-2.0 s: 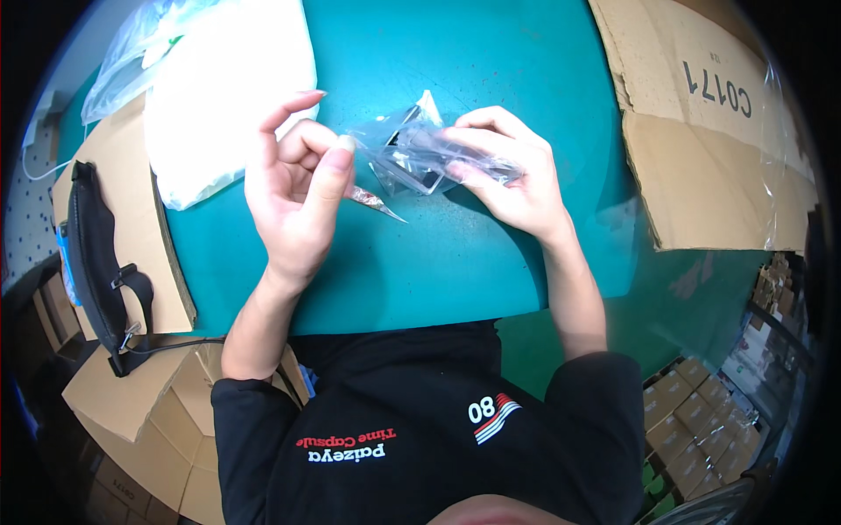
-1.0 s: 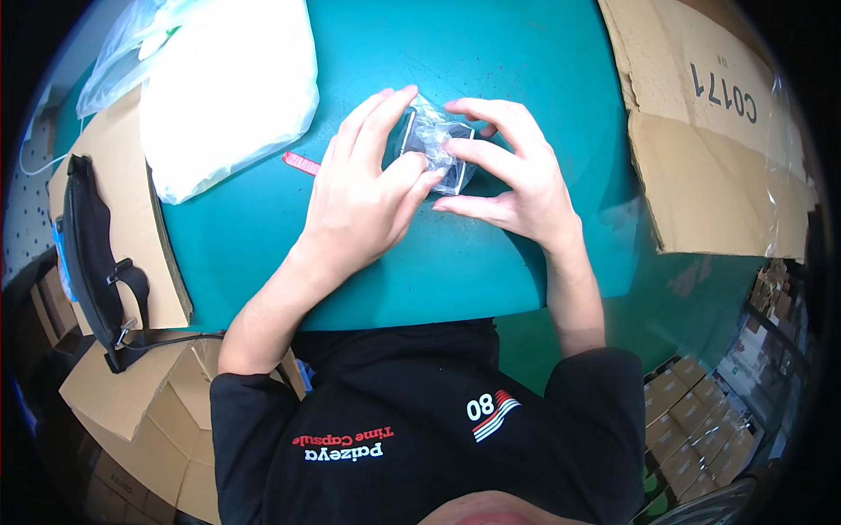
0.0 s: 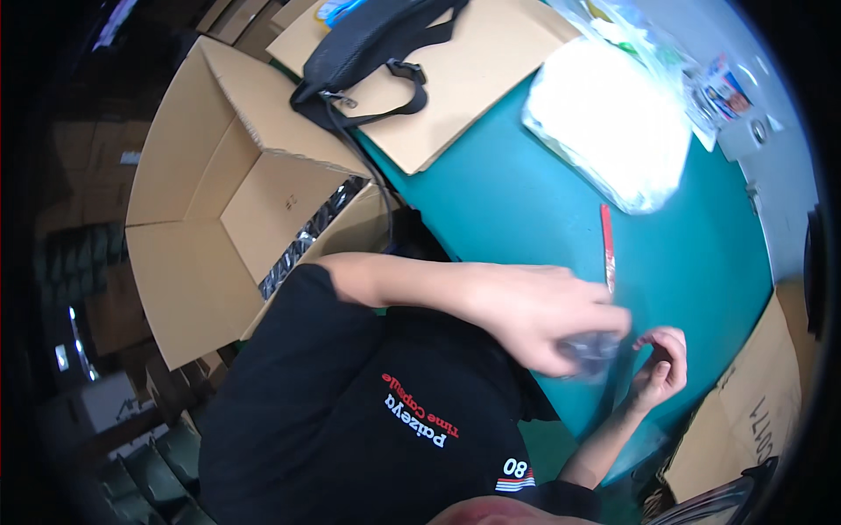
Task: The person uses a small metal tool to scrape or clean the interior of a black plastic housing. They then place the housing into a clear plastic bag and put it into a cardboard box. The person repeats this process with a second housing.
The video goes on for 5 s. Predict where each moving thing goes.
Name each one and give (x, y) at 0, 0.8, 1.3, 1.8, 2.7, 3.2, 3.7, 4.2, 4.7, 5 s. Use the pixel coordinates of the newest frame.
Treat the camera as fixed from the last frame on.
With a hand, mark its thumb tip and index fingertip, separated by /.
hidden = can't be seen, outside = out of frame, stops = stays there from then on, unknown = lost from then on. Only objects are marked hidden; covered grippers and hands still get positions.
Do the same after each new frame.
black plastic housing in clear bag: (589, 352) (243, 268) (255, 299) (260, 305) (263, 303) (248, 289) hidden hidden hidden hidden
red-handled metal scraping knife: (608, 252) (608, 252) (608, 252) (608, 252) (608, 252) (608, 252) (608, 252) (594, 267) (683, 250) (669, 272)
black plastic housing: hidden hidden (665, 413) (665, 413) (665, 413) (665, 413) (665, 413) (667, 382) (680, 324) (673, 327)
left hand: (561, 363)/(599, 341) (245, 261)/(229, 256) (258, 293)/(241, 289) (259, 297)/(250, 301) (260, 287)/(265, 288) (243, 289)/(247, 283) (377, 246)/(389, 241) (586, 264)/(601, 257) (676, 248)/(679, 243) (659, 268)/(668, 264)
right hand: (664, 362)/(655, 333) (679, 332)/(664, 328) (674, 329)/(660, 326) (678, 328)/(663, 325) (680, 329)/(665, 328) (664, 325)/(653, 325) (699, 403)/(718, 399) (650, 378)/(673, 376) (647, 323)/(674, 327) (644, 331)/(689, 311)

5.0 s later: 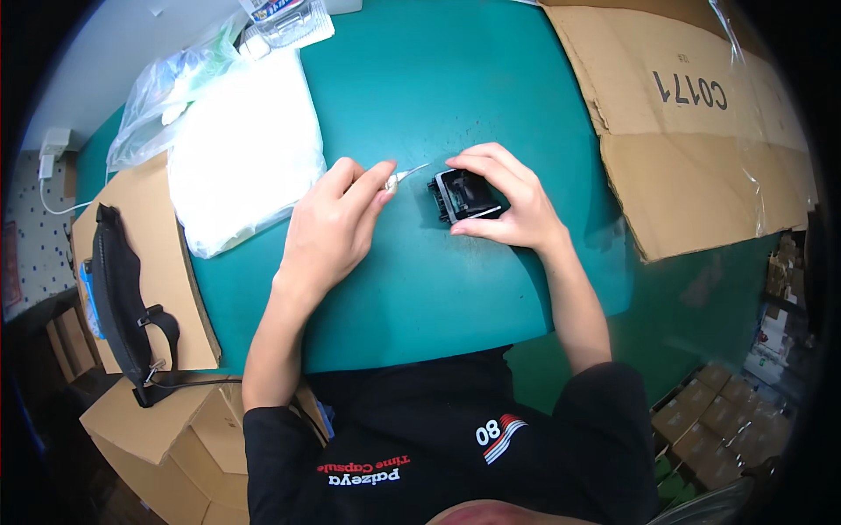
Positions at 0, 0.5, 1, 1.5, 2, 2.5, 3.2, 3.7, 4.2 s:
red-handled metal scraping knife: (393, 180) (407, 220) (411, 228) (409, 227) (417, 217) (417, 221) stops
left hand: (383, 189)/(385, 176) (398, 229)/(410, 201) (400, 233)/(408, 209) (399, 232)/(404, 214) (404, 224)/(407, 208) (411, 230)/(404, 222) (405, 223)/(405, 210) (409, 232)/(406, 224) (404, 226)/(406, 213)
right hand: (450, 232)/(458, 165) (438, 233)/(448, 165) (430, 234)/(447, 170) stops

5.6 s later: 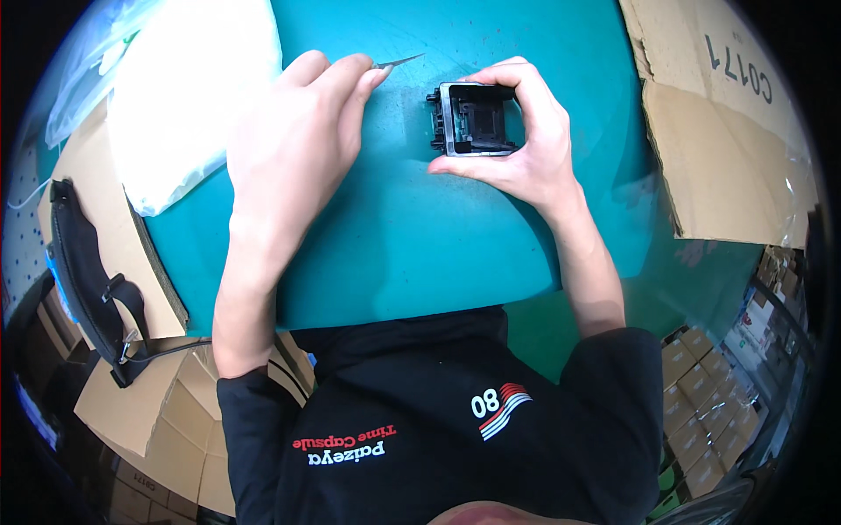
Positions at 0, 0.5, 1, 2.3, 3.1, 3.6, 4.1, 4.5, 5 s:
red-handled metal scraping knife: (378, 67) (422, 112) (432, 136) (395, 173) (387, 168) (400, 174) (414, 189) (418, 193) (413, 173)
black plastic housing: (473, 119) (478, 152) (469, 180) (454, 184) (463, 188) (483, 164) (461, 170) stops
left hand: (372, 77)/(363, 72) (404, 123)/(420, 94) (425, 147)/(439, 120) (419, 162)/(424, 133) (423, 169)/(429, 156) (405, 181)/(408, 172) (390, 205)/(386, 196) (392, 208)/(390, 200) (384, 209)/(383, 189)
right hand: (431, 163)/(474, 84) (473, 176)/(474, 79) (502, 205)/(455, 98) (436, 248)/(444, 117) (426, 224)/(453, 130) (470, 228)/(503, 111) (446, 241)/(489, 132) (436, 231)/(471, 145) (430, 218)/(445, 147)

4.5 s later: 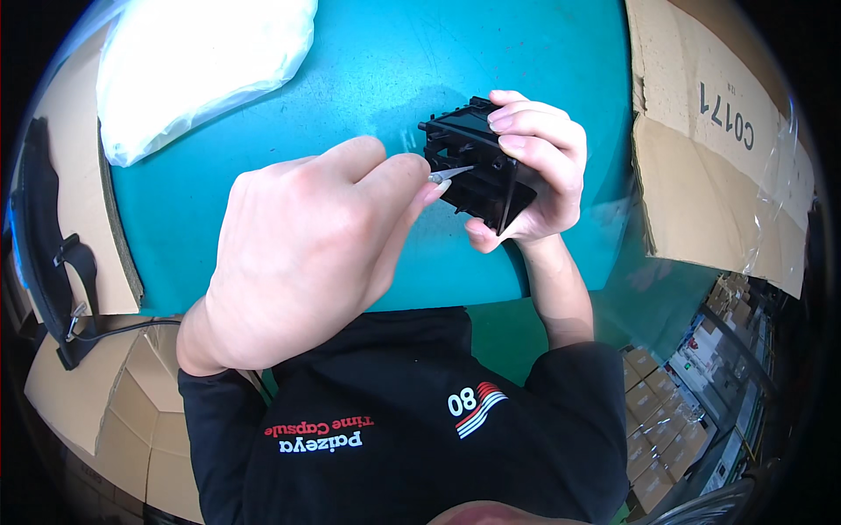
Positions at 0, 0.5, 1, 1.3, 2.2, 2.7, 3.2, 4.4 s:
red-handled metal scraping knife: (435, 177) (437, 156) (438, 132) (439, 134) (451, 153) (455, 164) (403, 146) (404, 212)
black plastic housing: (478, 164) (476, 165) (518, 160) (527, 134) (506, 144) (499, 153) (532, 120) (508, 173)
left hand: (405, 189)/(405, 180) (387, 190)/(394, 169) (409, 147)/(435, 103) (414, 139)/(436, 109) (430, 163)/(449, 127) (433, 170)/(447, 132) (457, 180)/(455, 84) (417, 200)/(460, 149)
right hand: (441, 220)/(499, 139) (433, 206)/(470, 137) (524, 220)/(541, 100) (615, 110)/(512, 67) (576, 87)/(462, 86) (559, 97)/(468, 88) (489, 161)/(538, 53) (475, 198)/(544, 111)

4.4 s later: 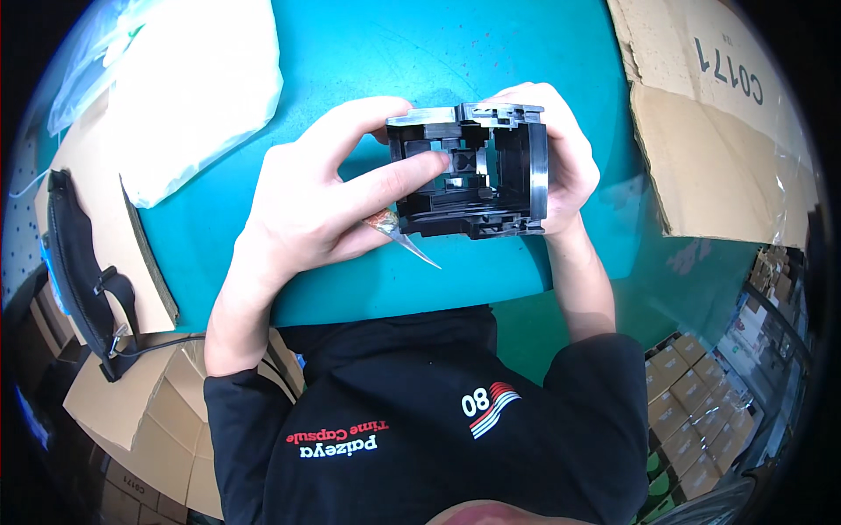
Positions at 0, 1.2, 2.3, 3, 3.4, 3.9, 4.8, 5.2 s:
red-handled metal scraping knife: (384, 222) (382, 231) (362, 242) (348, 173) (313, 161) stops
black plastic housing: (468, 171) (466, 185) (475, 192) (454, 95) (469, 61) stops
clear plastic bag: hidden hidden hidden hidden hidden hidden (288, 110) (341, 96)
left hand: (400, 209)/(429, 155) (390, 208)/(423, 162) (413, 236)/(412, 166) (381, 199)/(369, 129) (205, 89)/(195, 78) (204, 78)/(200, 67) (303, 143)/(280, 97) (290, 112)/(295, 73)
right hand: (454, 199)/(495, 100) (450, 202)/(500, 119) (456, 206)/(509, 125) (456, 128)/(483, 56) (487, 86)/(541, 24) outside (282, 235)/(269, 62) (378, 77)/(364, 78)

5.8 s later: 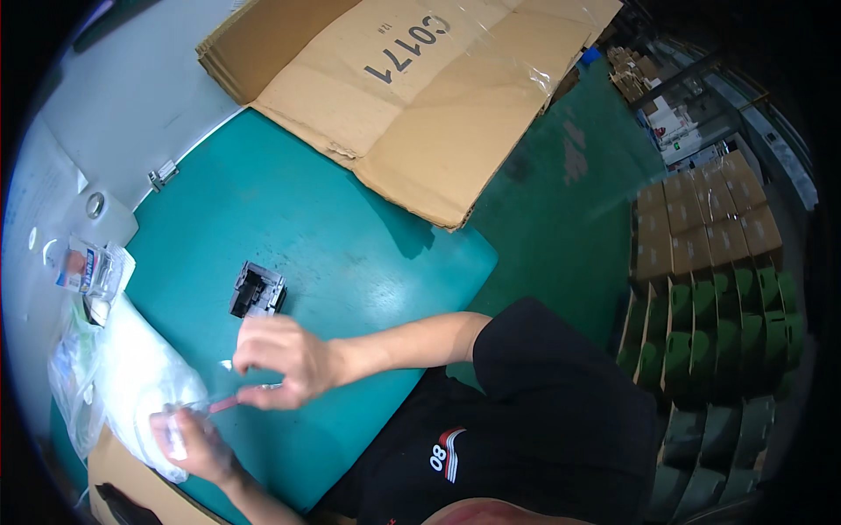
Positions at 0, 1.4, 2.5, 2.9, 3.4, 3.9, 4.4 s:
black plastic housing: (259, 291) (259, 291) (251, 342) (261, 350) (213, 351) (190, 361) (224, 326)
clear plastic bag: (191, 407) (240, 359) (232, 295) (227, 300) (201, 330) (193, 350) (228, 330)
left hand: (178, 405)/(178, 410) (242, 375)/(208, 362) (261, 369)/(226, 343) (271, 380)/(241, 351) (246, 372)/(206, 371) (225, 361)/(178, 374) (223, 368)/(204, 357)
right hand: (241, 392)/(237, 354) (256, 327)/(235, 322) (246, 285)/(232, 287) (242, 293)/(234, 282) (256, 345)/(248, 339) (264, 396)/(265, 377) (243, 302)/(260, 303)

